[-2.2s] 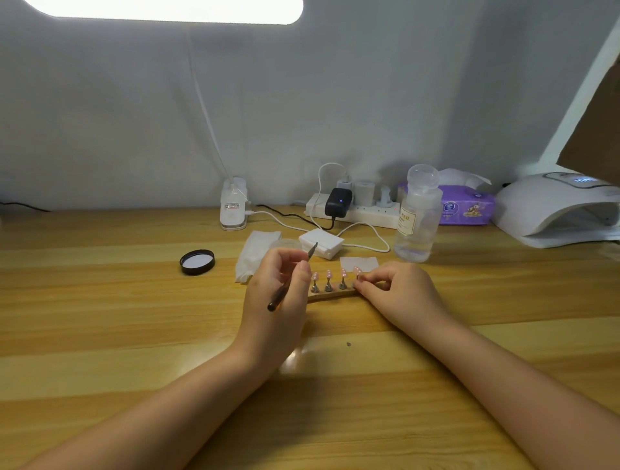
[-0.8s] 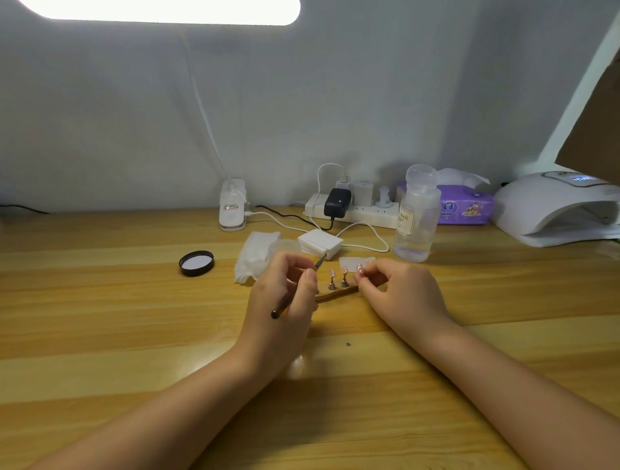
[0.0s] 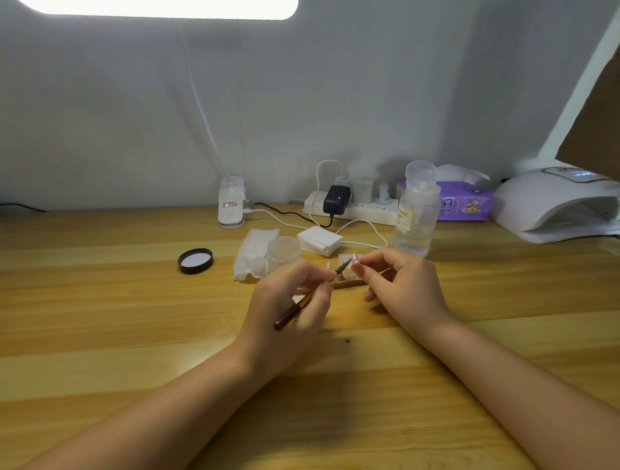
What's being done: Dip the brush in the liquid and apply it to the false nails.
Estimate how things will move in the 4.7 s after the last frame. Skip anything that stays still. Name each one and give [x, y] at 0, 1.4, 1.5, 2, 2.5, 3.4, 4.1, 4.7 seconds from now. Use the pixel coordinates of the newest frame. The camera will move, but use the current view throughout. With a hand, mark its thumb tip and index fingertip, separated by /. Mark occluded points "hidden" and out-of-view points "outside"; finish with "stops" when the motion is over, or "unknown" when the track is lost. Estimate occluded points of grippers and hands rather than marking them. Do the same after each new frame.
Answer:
left hand: [329, 281]/[337, 276] [326, 277]/[336, 274] [318, 273]/[331, 268] [324, 275]/[335, 270] [318, 270]/[330, 268] [328, 279]/[339, 272] stops

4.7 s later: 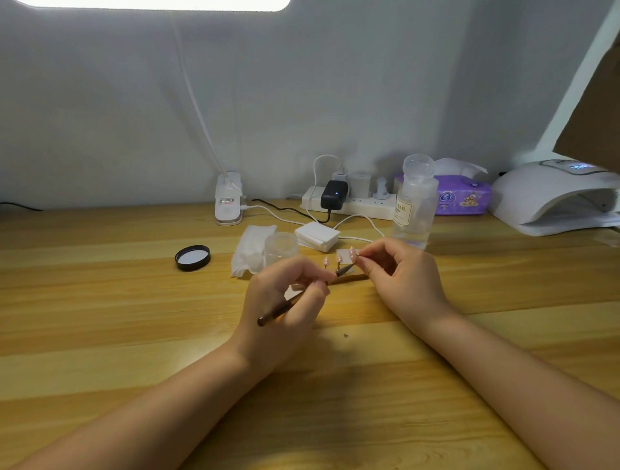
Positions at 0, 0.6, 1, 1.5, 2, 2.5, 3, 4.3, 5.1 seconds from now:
brown-handled nail brush: [304, 295] [306, 292] [311, 289] [302, 288] [304, 295] [307, 292] [305, 289] [303, 288] [288, 268]
left hand: [326, 278]/[338, 275] [325, 278]/[339, 276] [328, 276]/[339, 267] [318, 271]/[331, 269] [324, 279]/[335, 281] [325, 274]/[337, 272] [324, 273]/[336, 270] [320, 273]/[336, 269] [304, 253]/[315, 248]

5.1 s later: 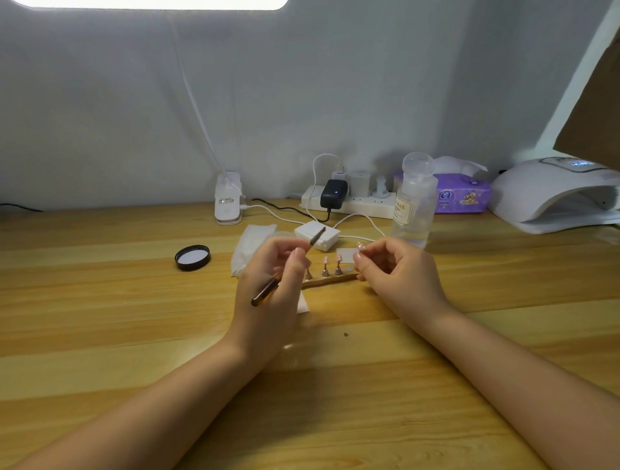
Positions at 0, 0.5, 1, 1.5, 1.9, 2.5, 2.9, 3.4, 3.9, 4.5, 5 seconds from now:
brown-handled nail brush: [288, 267] [290, 268] [291, 270] [292, 270] [292, 271] [297, 280] [293, 262] [246, 215] [262, 226] [254, 210] [250, 208]
pink false nail on metal peg: [360, 250] [355, 261] [356, 262] [360, 262] [360, 262] [366, 256] hidden hidden hidden hidden hidden
pink false nail on metal peg: [339, 266] [339, 266] [339, 266] [339, 266] [339, 266] [353, 265] stops
left hand: [303, 252]/[314, 247] [307, 256]/[315, 247] [310, 255]/[316, 249] [311, 255]/[316, 249] [312, 257]/[317, 251] [322, 265]/[327, 259] [311, 255]/[317, 247] [258, 213]/[261, 215] [271, 221]/[271, 225] [263, 202]/[262, 207] [260, 198]/[259, 206]
right hand: [356, 254]/[357, 255] [348, 262]/[357, 275] [350, 262]/[355, 270] [360, 266]/[362, 274] [353, 264]/[359, 271] [350, 265]/[351, 268] [351, 265]/[350, 267] [345, 270]/[345, 271] stops

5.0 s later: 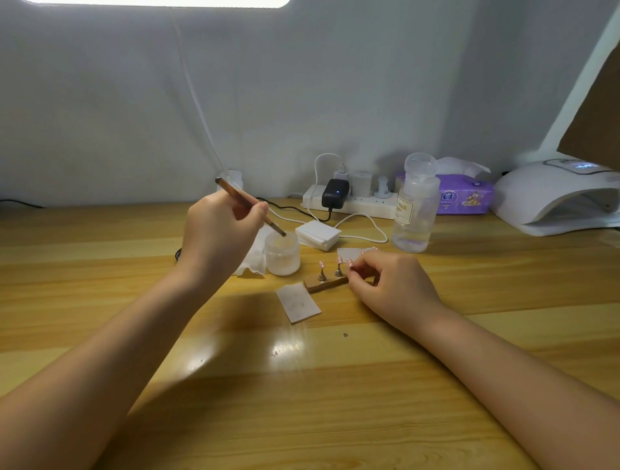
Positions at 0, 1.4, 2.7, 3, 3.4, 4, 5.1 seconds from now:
brown-handled nail brush: [251, 206] [261, 222] [310, 280] [308, 281] [304, 289] [305, 293] [302, 287]
wooden nail stand base: [337, 281] [337, 281] [352, 278] stops
pink false nail on metal peg: [351, 266] [350, 266] [353, 254] [353, 254] [353, 254] stops
left hand: [261, 197]/[260, 205] [267, 220]/[279, 223] [327, 271]/[334, 256] [326, 271]/[333, 257] [323, 274]/[329, 272] [327, 276]/[332, 275] [324, 270]/[331, 268]
right hand: [346, 269]/[346, 271] [346, 270]/[345, 271] [359, 257]/[350, 251] stops

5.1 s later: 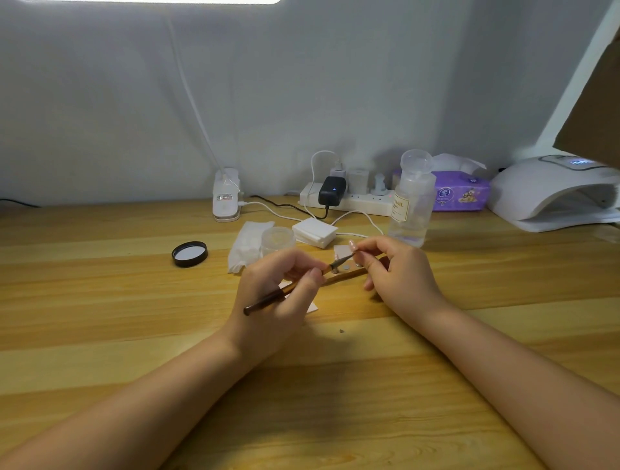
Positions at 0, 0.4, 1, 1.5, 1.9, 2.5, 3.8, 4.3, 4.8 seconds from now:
brown-handled nail brush: [297, 284] [291, 272] [300, 283] [305, 279] [299, 285] [296, 286] [295, 273] stops
left hand: [319, 267]/[327, 265] [315, 258]/[323, 252] [320, 269]/[330, 264] [323, 267]/[330, 254] [319, 269]/[325, 269] [319, 272]/[323, 271] [313, 261]/[327, 260] [308, 255]/[320, 250] [311, 259]/[323, 251]

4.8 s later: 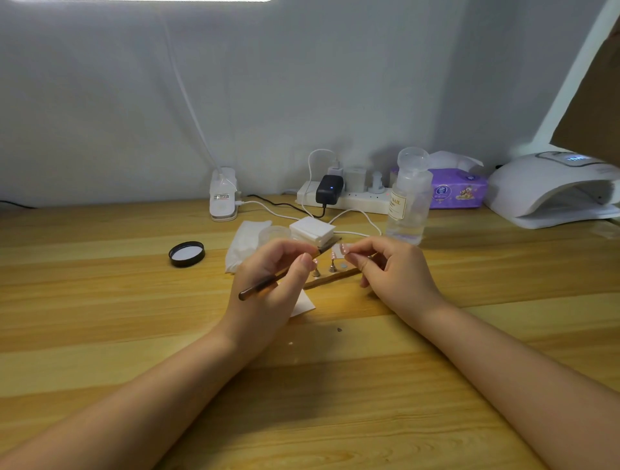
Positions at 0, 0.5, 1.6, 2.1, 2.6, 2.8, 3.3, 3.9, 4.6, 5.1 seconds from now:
brown-handled nail brush: [290, 268] [283, 273] [287, 273] [287, 281] [295, 277] [295, 280] [294, 272] [277, 260] [285, 264] [291, 272]
left hand: [308, 258]/[320, 249] [305, 256]/[313, 258] [311, 256]/[318, 252] [310, 264]/[322, 265] [318, 263]/[327, 256] [317, 265]/[328, 259] [317, 258]/[325, 252] [299, 244]/[304, 242] [309, 250]/[311, 245] [315, 258]/[321, 254]
right hand: [348, 254]/[341, 248] [349, 253]/[342, 248] [351, 254]/[346, 251] [353, 255]/[346, 250] [353, 255]/[347, 251] [353, 255]/[345, 249] [352, 254]/[345, 250] [350, 251]/[350, 251] [343, 263]/[345, 267] [337, 264]/[339, 267]

